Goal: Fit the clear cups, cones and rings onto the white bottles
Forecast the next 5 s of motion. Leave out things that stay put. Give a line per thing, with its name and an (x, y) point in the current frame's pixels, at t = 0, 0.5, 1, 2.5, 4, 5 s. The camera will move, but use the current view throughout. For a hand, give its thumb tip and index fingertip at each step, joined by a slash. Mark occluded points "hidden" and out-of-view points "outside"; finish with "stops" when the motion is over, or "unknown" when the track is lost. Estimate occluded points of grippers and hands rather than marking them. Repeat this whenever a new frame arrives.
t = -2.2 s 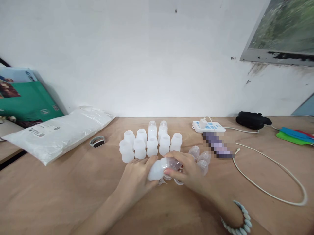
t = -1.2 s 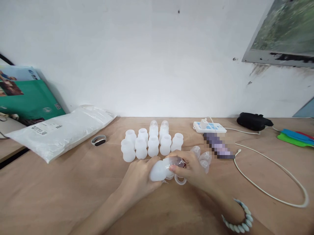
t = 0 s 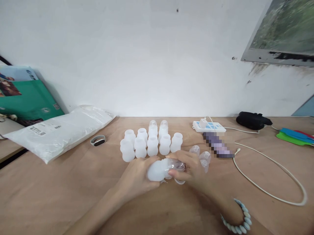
white plastic bottle: (156, 172) (154, 170) (155, 170) (149, 161) (153, 166) (152, 163)
clear dome cup: (177, 166) (177, 166) (177, 164) (190, 148) (195, 151) (195, 151)
clear screw ring: (167, 166) (166, 166) (167, 165) (160, 153) (165, 163) (172, 155)
clear cone teat: hidden hidden hidden (166, 149) (171, 161) (179, 154)
left hand: (159, 178)/(161, 173) (161, 179)/(161, 170) (157, 179)/(162, 168) (161, 172)/(159, 161) (155, 169)/(155, 160) (156, 169)/(155, 161)
right hand: (166, 172)/(166, 164) (164, 175)/(162, 158) (166, 170)/(163, 159) (187, 150)/(185, 144) (161, 173)/(160, 150) (172, 160)/(168, 150)

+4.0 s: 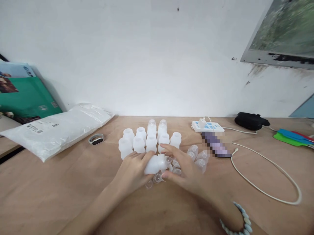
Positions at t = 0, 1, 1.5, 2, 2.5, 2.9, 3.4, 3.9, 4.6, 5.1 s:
white plastic bottle: (152, 165) (151, 162) (149, 156) (172, 135) (186, 134) (182, 131) (172, 132) stops
clear screw ring: (163, 162) (171, 154) (173, 166) (191, 146) (195, 137) (189, 129) (177, 128) (177, 131) (158, 162) (160, 169)
clear cone teat: (169, 161) (178, 154) (181, 166) hidden hidden hidden hidden hidden (165, 164) (167, 170)
left hand: (153, 168)/(153, 159) (154, 168)/(153, 160) (160, 163)/(154, 151) (153, 159)/(151, 140) (151, 158)/(153, 142) (151, 158)/(153, 143) (152, 159)/(154, 144) (154, 159)/(155, 145) (162, 161)/(161, 167) (165, 168)/(159, 173)
right hand: (159, 171)/(159, 149) (170, 159)/(166, 149) (169, 175)/(162, 151) (188, 146)/(189, 137) (191, 136)/(192, 134) (185, 128)/(186, 129) (174, 129)/(177, 132) (173, 135)/(175, 126) (158, 172)/(159, 167) (156, 179)/(157, 163)

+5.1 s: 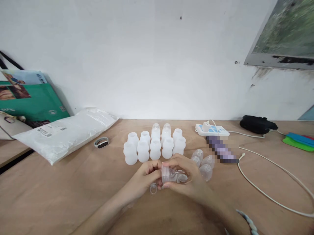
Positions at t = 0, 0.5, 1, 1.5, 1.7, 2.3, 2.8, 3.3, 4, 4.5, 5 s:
clear screw ring: (166, 174) (185, 152) (184, 147) (179, 152) (177, 159) (190, 172) stops
clear cone teat: (173, 175) (162, 167) (153, 170) (142, 174) stops
white plastic bottle: (166, 134) (166, 134) (166, 134) (166, 134) (166, 134) (166, 134) (166, 134) (166, 135) (162, 152) (164, 176) (147, 210)
clear dome cup: (167, 127) (167, 127) (167, 127) (167, 127) (167, 127) (167, 127) (167, 127) (167, 126) (187, 142) (180, 167) (199, 155)
clear screw ring: hidden hidden hidden hidden hidden hidden hidden hidden (179, 146) (173, 169) (170, 194)
left hand: (170, 173)/(164, 178) (162, 164)/(157, 170) (145, 165)/(147, 170) (146, 170)/(143, 164) (137, 169)/(138, 172) (139, 163)/(139, 171) (145, 163)/(140, 176) (148, 161)/(142, 172) (159, 162)/(153, 142) (161, 183)/(168, 171) outside/(170, 210)
right hand: (162, 184)/(162, 168) (188, 154)/(184, 146) (184, 147)/(181, 140) (178, 155)/(174, 145) (177, 165)/(172, 153) (188, 177)/(189, 170) (182, 155)/(185, 157) (166, 129)/(167, 125) (181, 142)/(185, 140) (168, 166)/(177, 169) (204, 146)/(199, 152)

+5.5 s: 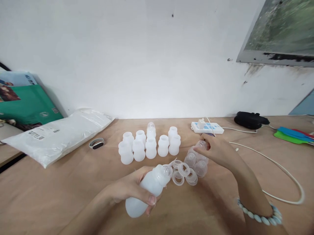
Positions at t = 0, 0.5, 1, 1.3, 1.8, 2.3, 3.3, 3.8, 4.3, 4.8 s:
white plastic bottle: (144, 194) (146, 192) (150, 192) (144, 211) (145, 183) (157, 181) (167, 124) (162, 129) (162, 133) (163, 136)
clear dome cup: (201, 148) (195, 151) (191, 153) stops
clear screw ring: (161, 175) (163, 173) (164, 173) (165, 189) (158, 164) (168, 172) (183, 125) (168, 126) (167, 129) (167, 131)
clear cone teat: (168, 169) (169, 168) (170, 170) (170, 181) (163, 156) (174, 170) (190, 126) hidden hidden hidden
left hand: (157, 209)/(163, 189) (161, 206)/(165, 184) (167, 204)/(167, 188) (152, 233)/(161, 210) (165, 190)/(161, 177) (166, 196)/(166, 184) (143, 151)/(141, 140) (141, 151)/(142, 142) (140, 149)/(142, 142) (139, 149)/(142, 143)
right hand: (195, 146)/(202, 147) (188, 146)/(194, 147) (155, 180)/(162, 173) (163, 209)/(156, 176) (169, 164)/(167, 141) (161, 184)/(161, 171) (176, 127)/(176, 124) (164, 129)/(165, 127) (165, 133)/(164, 130) (167, 133)/(163, 132)

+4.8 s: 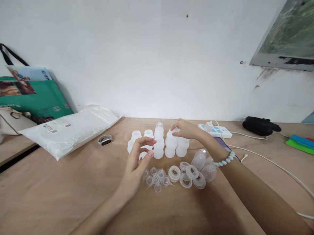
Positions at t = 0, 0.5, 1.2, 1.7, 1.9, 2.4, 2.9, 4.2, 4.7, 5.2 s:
clear screw ring: (175, 132) (168, 144) (163, 162) (164, 166) (166, 166) (172, 157) (182, 149) (184, 166) (179, 158) (182, 161)
clear cone teat: hidden (174, 140) (168, 162) (170, 165) (171, 162) (168, 162) (159, 162) (150, 171) (150, 174) hidden
left hand: (151, 148)/(153, 142) (158, 151)/(160, 150) (169, 160)/(169, 168) (167, 166)/(166, 169) (165, 168)/(161, 171) (164, 166)/(159, 169) (154, 162)/(154, 165) (147, 161)/(147, 170) (147, 159)/(151, 164) (152, 160)/(152, 168)
right hand: (175, 134)/(171, 132) (165, 149)/(171, 138) (163, 172)/(166, 168) (161, 176)/(161, 161) (164, 176)/(162, 161) (173, 163)/(170, 152) (180, 148)/(180, 142) (181, 169)/(175, 163) (181, 157)/(176, 158) (181, 161)/(177, 163)

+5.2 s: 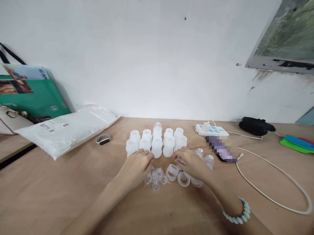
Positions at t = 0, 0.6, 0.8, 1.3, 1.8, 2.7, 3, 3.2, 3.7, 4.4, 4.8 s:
clear screw ring: (180, 161) (181, 164) (181, 164) (178, 163) (179, 163) hidden hidden hidden (183, 168) (182, 168) (173, 165)
clear screw ring: (184, 179) (184, 179) (184, 179) (184, 179) (184, 179) (184, 182) (188, 185) stops
clear screw ring: (173, 170) (173, 170) (173, 170) (173, 170) (173, 170) (172, 173) (174, 177) stops
left hand: (150, 159)/(150, 167) (151, 160)/(151, 168) (151, 161)/(151, 167) (152, 161)/(152, 168) (153, 162)/(152, 168) (154, 161)/(156, 164) stops
right hand: (179, 160)/(175, 162) (184, 159)/(178, 162) (184, 159)/(178, 162) (179, 161)/(171, 162) (178, 157)/(171, 160) (172, 170)/(165, 173) (170, 171)/(169, 176) (170, 166)/(168, 171) (178, 154)/(173, 157) (181, 159)/(179, 163) (178, 166)/(171, 165)

